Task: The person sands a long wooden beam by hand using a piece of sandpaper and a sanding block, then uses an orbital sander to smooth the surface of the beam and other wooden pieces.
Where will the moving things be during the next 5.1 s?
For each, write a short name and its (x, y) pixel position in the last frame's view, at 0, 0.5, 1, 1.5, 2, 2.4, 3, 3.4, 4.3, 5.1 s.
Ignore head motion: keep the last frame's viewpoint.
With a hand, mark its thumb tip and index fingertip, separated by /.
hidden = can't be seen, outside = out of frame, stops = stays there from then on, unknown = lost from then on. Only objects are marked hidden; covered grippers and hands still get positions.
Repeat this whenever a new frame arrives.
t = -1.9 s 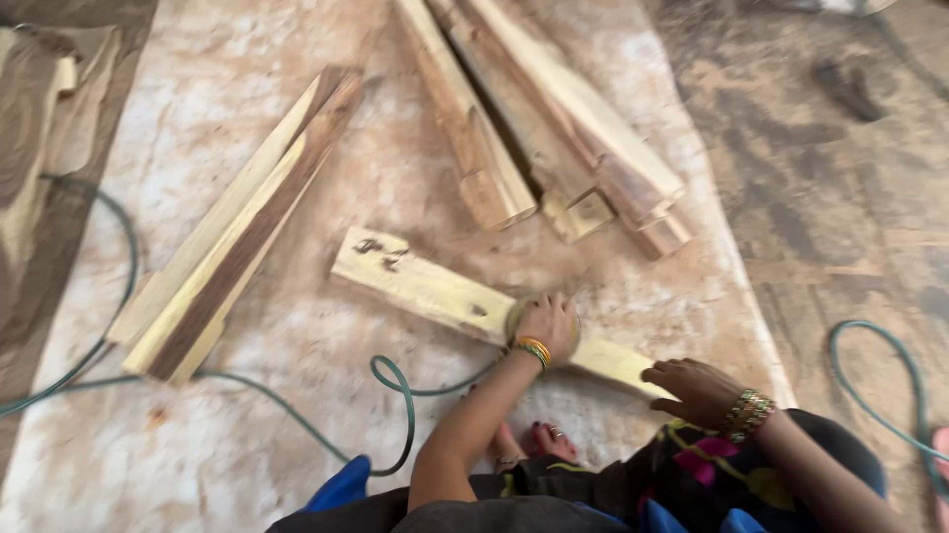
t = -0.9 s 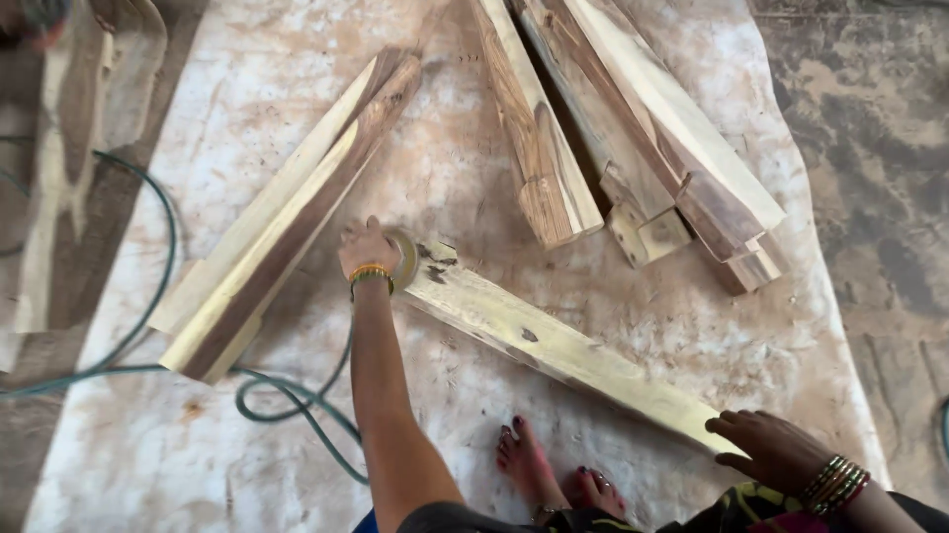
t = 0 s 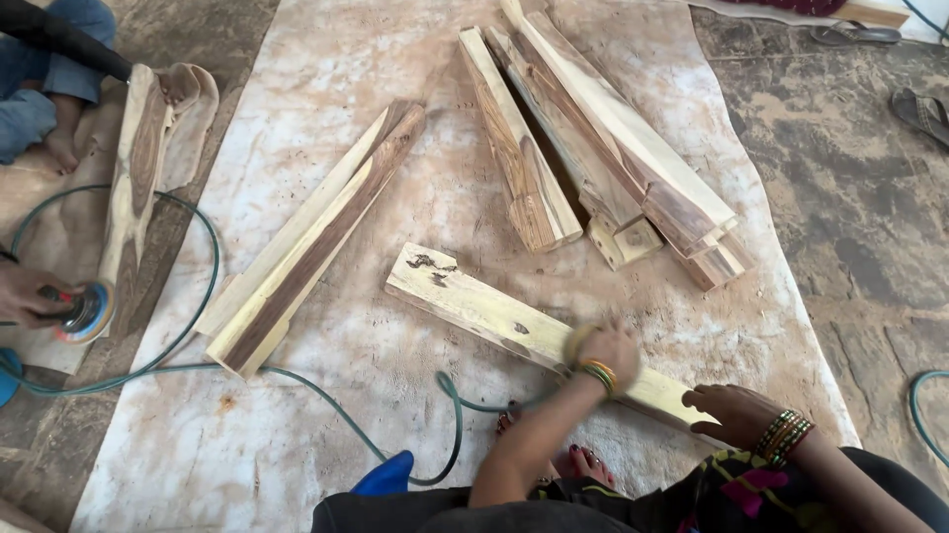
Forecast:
corded orbital sander: (599, 355) (524, 317) (410, 265) (468, 288) (597, 365) (562, 343) (445, 278) (391, 276) (642, 370) (721, 401)
left hand: (627, 360)/(623, 333) (549, 302)/(541, 299) (417, 246)/(403, 239) (477, 277)/(467, 264) (622, 364)/(617, 347) (582, 340)/(579, 321) (458, 262)/(445, 247) (395, 262)/(383, 252) (669, 374)/(669, 359) (768, 418)/(764, 401)
right hand: (694, 426)/(687, 403) (693, 426)/(682, 399) (700, 427)/(691, 404) (695, 431)/(683, 405) (690, 450)/(685, 422) (685, 447)/(686, 422) (693, 448)/(688, 424) (692, 441)/(683, 415) (694, 426)/(688, 396) (752, 414)/(752, 384)

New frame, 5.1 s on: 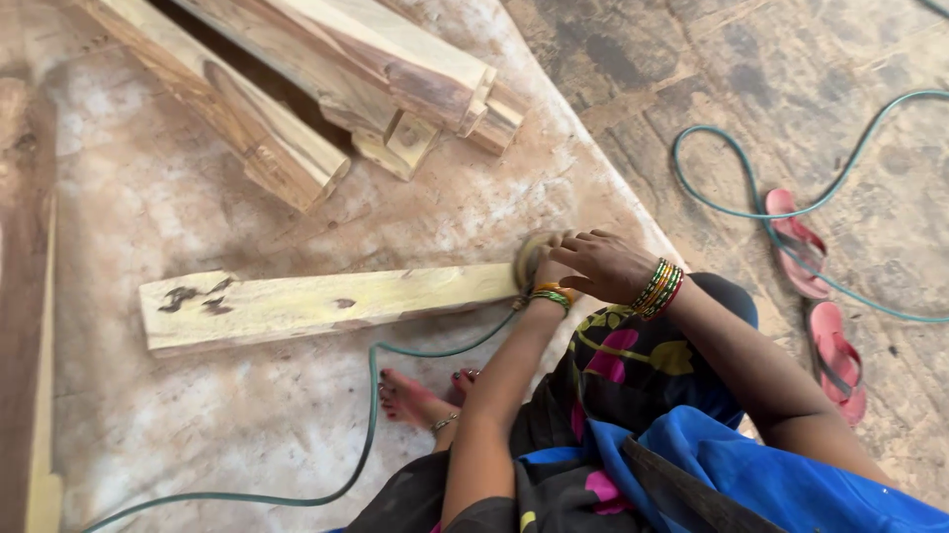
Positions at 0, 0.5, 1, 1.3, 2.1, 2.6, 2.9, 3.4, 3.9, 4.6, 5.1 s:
corded orbital sander: (544, 265) (342, 307) (419, 295) (533, 278) (284, 302) (127, 340) (191, 342) (349, 320) (343, 313) (152, 330) (205, 339)
left hand: (582, 260)/(574, 246) (356, 293)/(336, 272) (442, 273)/(426, 265) (568, 266)/(561, 255) (286, 281)/(268, 275) (121, 316)/(91, 315) (184, 326)/(158, 318) (366, 300)/(344, 281) (365, 290)/(346, 279) (148, 303)/(119, 296) (212, 321)/(185, 308)
right hand: (564, 289)/(554, 260) (545, 306)/(534, 281) (547, 303)/(534, 278) (553, 309)/(540, 279) (553, 313)/(533, 289) (542, 314)/(526, 288) (537, 307)/(521, 283) (536, 314)/(520, 292) (535, 314)/(518, 293) (530, 302)/(515, 286) (527, 310)/(514, 291)

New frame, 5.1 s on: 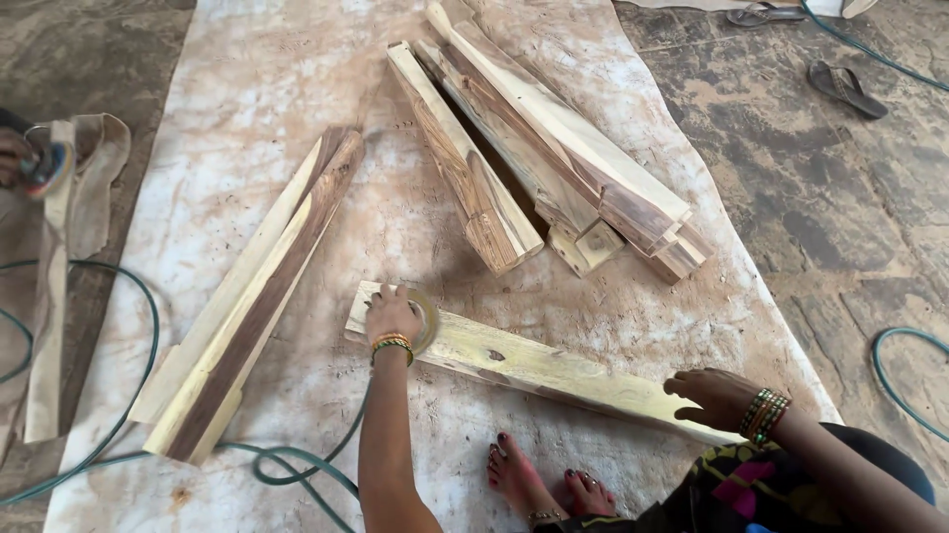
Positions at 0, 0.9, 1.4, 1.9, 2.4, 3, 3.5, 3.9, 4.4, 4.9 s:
corded orbital sander: (403, 320) (590, 377) (536, 356) (431, 304) (352, 319) (379, 335) (466, 333) (507, 340) (508, 346) (507, 336)
left hand: (415, 308)/(401, 291) (620, 369)/(615, 352) (564, 349)/(555, 334) (443, 291)/(431, 279) (356, 303)/(342, 293) (381, 320)/(368, 305) (481, 318)/(470, 295) (525, 321)/(519, 305) (530, 337)/(515, 311) (522, 339)/(504, 305)
right hand: (677, 413)/(668, 390) (674, 422)/(663, 397) (685, 434)/(674, 407) (680, 421)/(666, 393) (690, 413)/(676, 387) (676, 433)/(660, 404) (671, 424)/(661, 399) (668, 427)/(662, 402) (685, 429)/(680, 402) (735, 388)/(736, 369)

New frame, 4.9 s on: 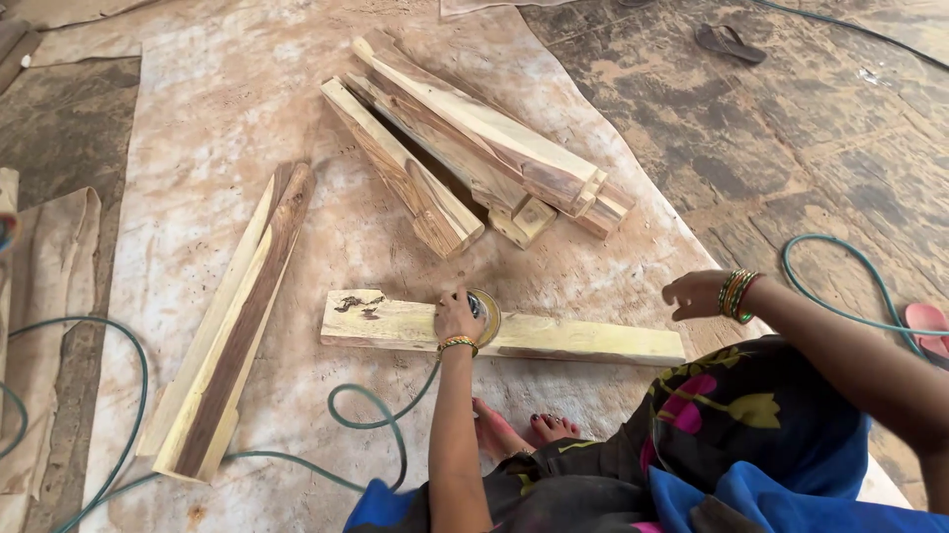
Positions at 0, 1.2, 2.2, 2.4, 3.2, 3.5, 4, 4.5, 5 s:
left hand: (483, 317)/(461, 290) (477, 313)/(455, 291) (480, 293)/(451, 271) (487, 298)/(464, 275) (487, 314)/(472, 287) stops
right hand: (673, 317)/(674, 302) (643, 370)/(643, 333) (645, 365)/(646, 325) (645, 363)/(645, 324) (641, 364)/(641, 326) (638, 363)/(638, 326) (640, 367)/(640, 330) (635, 357)/(637, 324) (644, 361)/(647, 329)

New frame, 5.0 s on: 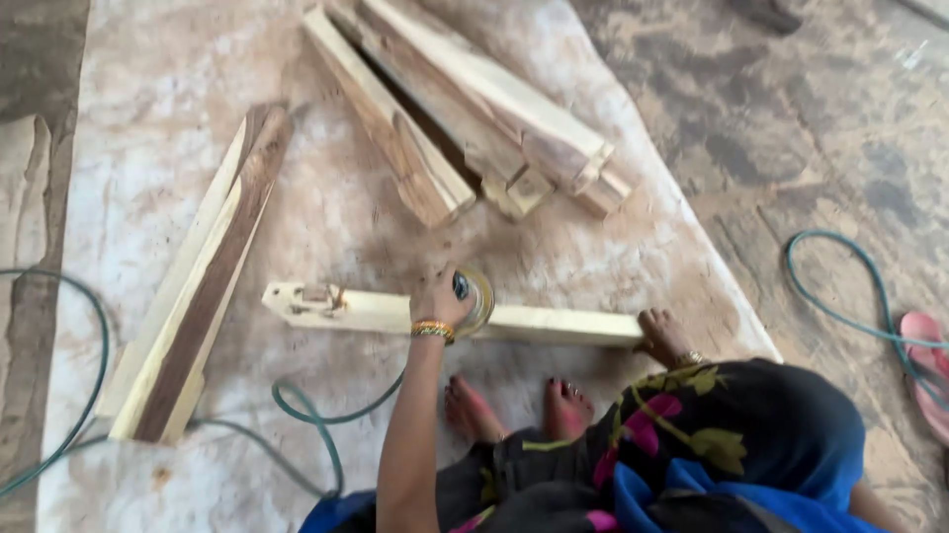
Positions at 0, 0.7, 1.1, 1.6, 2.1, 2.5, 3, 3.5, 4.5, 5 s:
corded orbital sander: (460, 299) (494, 306) (536, 313) (430, 304) (499, 313) (405, 303) (390, 309) (422, 312) (409, 307) (457, 308)
pale tapered wooden beam with dark knots: (485, 321) (445, 321) (459, 324) (465, 325) (453, 326) (455, 324) (454, 327) (470, 332) (459, 324) (434, 322)
left hand: (472, 302)/(452, 268) (521, 297)/(509, 284) (559, 315)/(560, 296) (446, 292)/(431, 277) (516, 316)/(517, 295) (421, 295)/(405, 282) (409, 299)/(391, 281) (438, 310)/(432, 290) (425, 311)/(419, 284) (474, 303)/(471, 282)
right hand: (627, 352)/(635, 319) (618, 347)/(629, 318) (619, 351)/(631, 320) (619, 352)/(633, 322) (620, 351)/(632, 318) (620, 350)/(630, 316) (618, 346)/(628, 314) (605, 350)/(618, 318) stops

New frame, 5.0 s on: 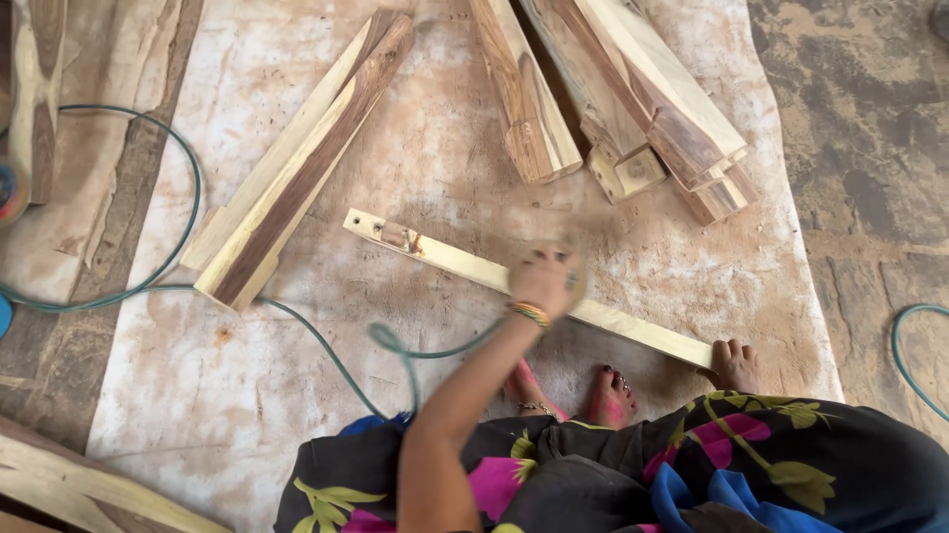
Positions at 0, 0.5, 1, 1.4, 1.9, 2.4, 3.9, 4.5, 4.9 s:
corded orbital sander: (550, 280) (611, 300) (672, 327) (570, 280) (633, 300) (509, 239) (548, 260) (541, 263) (465, 241)
pale tapered wooden beam with dark knots: (512, 284) (522, 287) (517, 282) (504, 277) (528, 281) (535, 283) (505, 269) (503, 273) (514, 285)
left hand: (570, 280)/(572, 258) (638, 308)/(645, 289) (701, 328)/(714, 310) (593, 285)/(590, 263) (653, 315)/(669, 292) (528, 237)/(514, 216) (583, 258)/(578, 240) (567, 267)/(564, 228) (483, 229)/(479, 209)

